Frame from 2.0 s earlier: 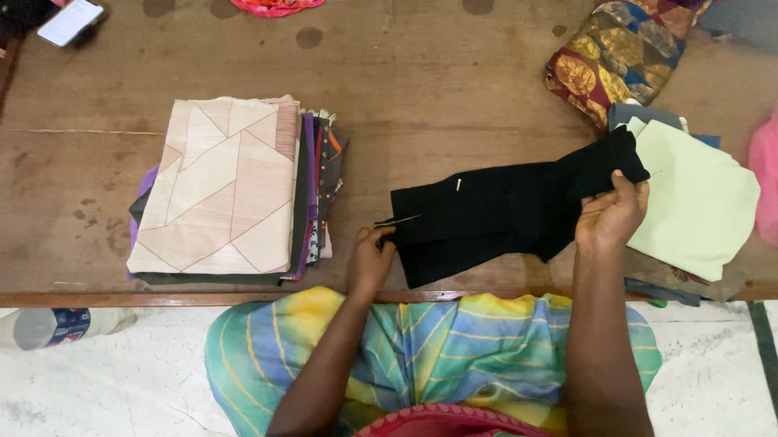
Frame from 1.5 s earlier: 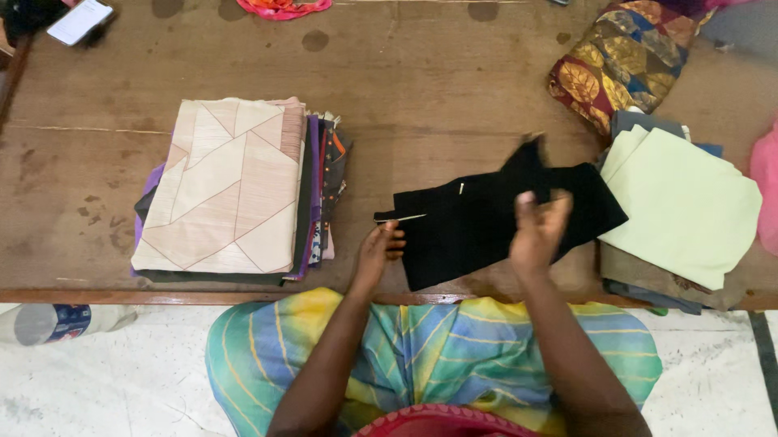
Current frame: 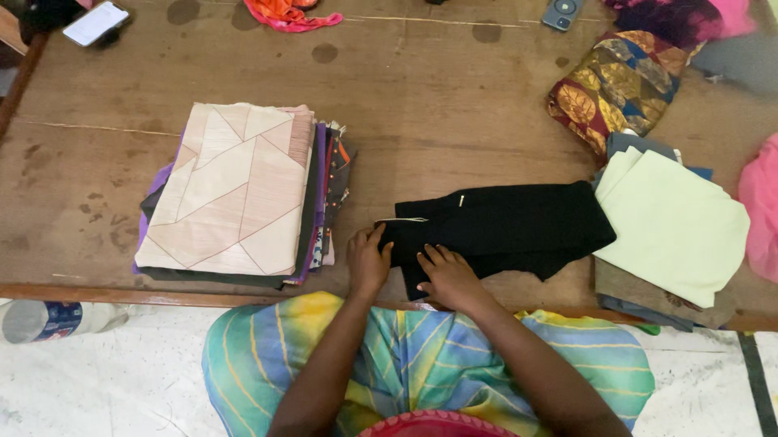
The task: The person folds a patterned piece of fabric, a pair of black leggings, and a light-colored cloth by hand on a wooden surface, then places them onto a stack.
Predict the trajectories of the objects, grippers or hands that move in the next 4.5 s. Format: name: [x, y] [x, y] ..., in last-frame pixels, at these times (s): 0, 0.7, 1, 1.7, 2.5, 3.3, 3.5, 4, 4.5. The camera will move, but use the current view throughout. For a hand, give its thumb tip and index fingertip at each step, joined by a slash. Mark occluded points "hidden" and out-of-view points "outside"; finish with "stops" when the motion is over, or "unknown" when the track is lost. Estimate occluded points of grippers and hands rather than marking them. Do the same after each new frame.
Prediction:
black leggings: [501, 228] [503, 227] [502, 226] [486, 236] [503, 236] [494, 231] [494, 234] [501, 233] [500, 234]
left hand: [390, 243]/[381, 222] [389, 237]/[383, 222] [386, 237]/[381, 224] [393, 215]/[384, 211] [424, 256]/[406, 223] [388, 253]/[374, 244] [388, 245]/[375, 238] [402, 240]/[399, 221] [396, 242]/[400, 236]
right hand: [421, 289]/[420, 254] [438, 258]/[444, 234] [448, 260]/[455, 234] [477, 230]/[487, 215] [436, 260]/[439, 222] [457, 262]/[455, 240] [429, 270]/[435, 226] [424, 256]/[430, 232] [412, 266]/[412, 240]

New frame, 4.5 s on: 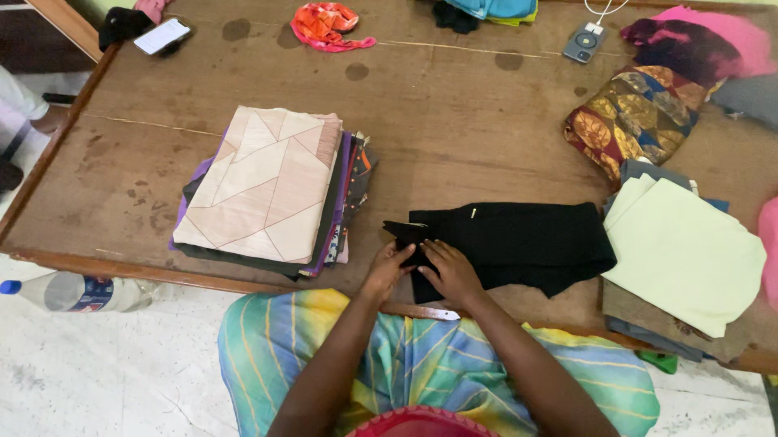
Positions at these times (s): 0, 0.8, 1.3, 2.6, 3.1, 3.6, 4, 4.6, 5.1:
black leggings: [511, 245] [516, 245] [512, 246] [574, 247] [574, 281] [581, 284] [589, 277] [623, 267] [635, 262]
left hand: [409, 246]/[413, 242] [412, 244]/[422, 238] [415, 259]/[423, 234] [380, 230]/[365, 215] [368, 234]/[360, 216] [406, 230]/[400, 213] [418, 193]/[413, 182] [415, 186]/[406, 175] [399, 157]/[387, 148]
right hand: [422, 269]/[424, 244] [486, 234]/[491, 212] [425, 276]/[431, 231] outside outside outside outside outside outside

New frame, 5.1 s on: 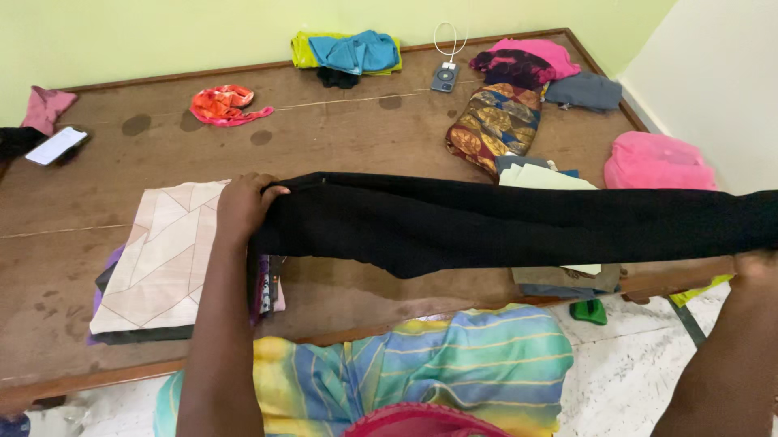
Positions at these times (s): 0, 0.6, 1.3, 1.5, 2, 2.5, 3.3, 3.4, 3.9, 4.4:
black leggings: [498, 226] [504, 240] [489, 250] [492, 254] [490, 253] [502, 248] [415, 248] stops
left hand: [287, 190]/[277, 186] [377, 267]/[371, 236] [443, 247]/[443, 239] [476, 243]/[472, 235] [483, 254]/[475, 225] [485, 270]/[474, 236] [379, 244]/[390, 248] [380, 248]/[389, 251] [388, 252]/[392, 251] [412, 249]/[402, 247]
right hand: [773, 205]/[751, 192] [743, 199]/[723, 183] [715, 232]/[706, 220] [719, 235]/[715, 226] [716, 244]/[713, 235] [739, 234]/[739, 223] [415, 284]/[421, 246] [427, 281]/[434, 252] [501, 254]/[528, 237] [506, 253]/[529, 242]

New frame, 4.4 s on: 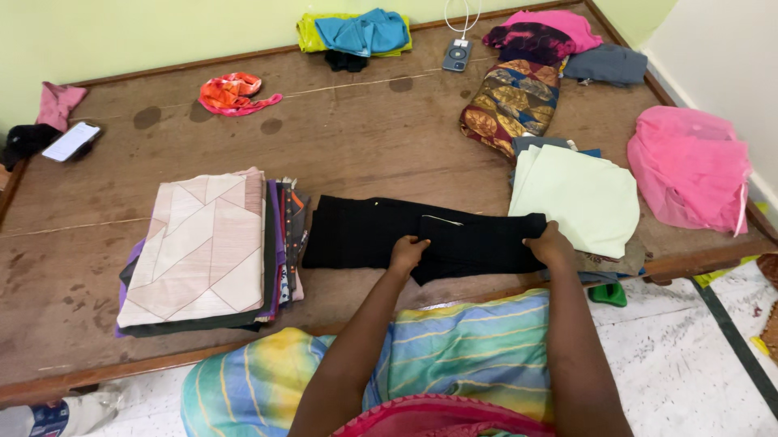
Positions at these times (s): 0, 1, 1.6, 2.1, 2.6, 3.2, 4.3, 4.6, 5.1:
black leggings: [428, 238] [436, 241] [421, 234] [392, 238] [371, 238] [388, 250] [392, 248] [386, 247] [360, 254]
left hand: [429, 240]/[418, 238] [439, 235]/[425, 227] [464, 245]/[452, 225] [425, 235]/[424, 226] [324, 236]/[301, 204] [335, 258]/[312, 237] [371, 249]/[354, 231] [372, 258]/[363, 243] [379, 261]/[378, 255]
right hand: [525, 242]/[549, 230] [549, 229]/[553, 236] [528, 225]/[531, 224] [458, 245]/[448, 239] [437, 246]/[437, 244] [441, 242]/[450, 221] [456, 221]/[472, 210] [428, 241]/[443, 232] [381, 292]/[377, 284]

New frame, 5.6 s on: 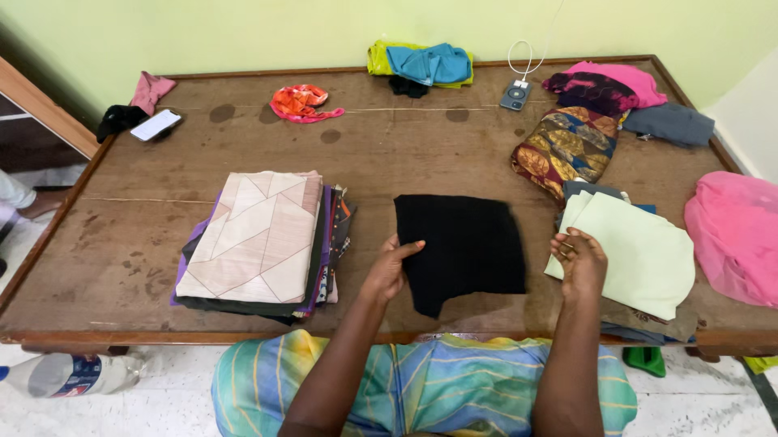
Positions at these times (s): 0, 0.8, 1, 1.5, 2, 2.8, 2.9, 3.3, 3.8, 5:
black leggings: [461, 246] [454, 281] [455, 278] [449, 279] [444, 285] [445, 281] [443, 280] [444, 281] [442, 288] [244, 186]
left hand: [421, 245]/[422, 233] [425, 274]/[414, 248] [426, 276]/[414, 252] [409, 280]/[405, 262] [403, 284]/[400, 267] [404, 279]/[401, 263] [404, 279]/[401, 263] [386, 276]/[376, 262] [398, 284]/[401, 284] [221, 224]/[229, 203]
right hand: [571, 232]/[568, 231] [431, 272]/[441, 247] [451, 267]/[469, 245] [515, 262]/[531, 255] [467, 273]/[469, 264] [486, 251]/[488, 251] [501, 246]/[502, 252] [494, 260]/[516, 265] [479, 281]/[484, 268] [437, 281]/[440, 283]

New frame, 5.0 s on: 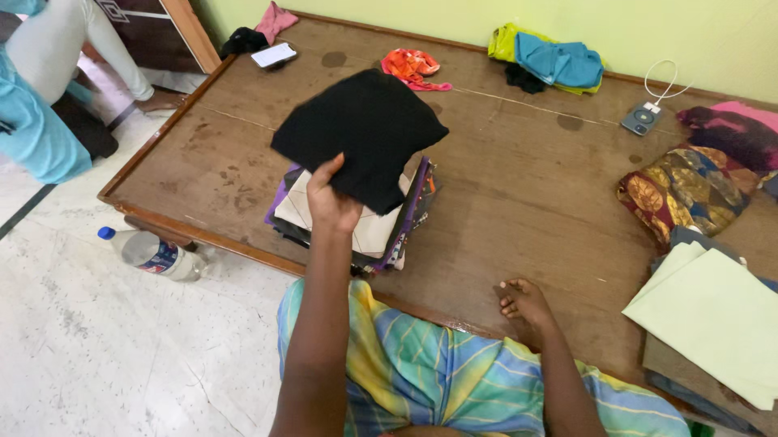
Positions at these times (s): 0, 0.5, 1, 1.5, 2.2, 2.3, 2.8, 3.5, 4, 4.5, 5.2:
black leggings: [361, 134] [355, 187] stops
pale green cloth: [711, 318] [711, 318] [711, 318] [732, 314] [574, 281] [562, 282] [553, 278] [555, 268] [538, 273] [505, 267] [522, 253]
left hand: [338, 163]/[349, 146] [378, 257]/[385, 253] [501, 305]/[500, 292] [490, 307]/[491, 296] [487, 301]/[488, 295] [492, 302]/[492, 295] [536, 328]/[540, 300] [523, 267]/[521, 250] [502, 275]/[493, 261] [432, 240]/[428, 215] [488, 261]/[478, 234]
right hand: [503, 283]/[503, 286] [502, 280]/[502, 284] [563, 288]/[574, 290] [665, 320]/[687, 303] [615, 255]/[610, 247] [615, 264]/[621, 259] [607, 281]/[626, 271] [591, 272]/[591, 261] [581, 271]/[587, 262] [588, 283]/[617, 274] [615, 281]/[635, 271]

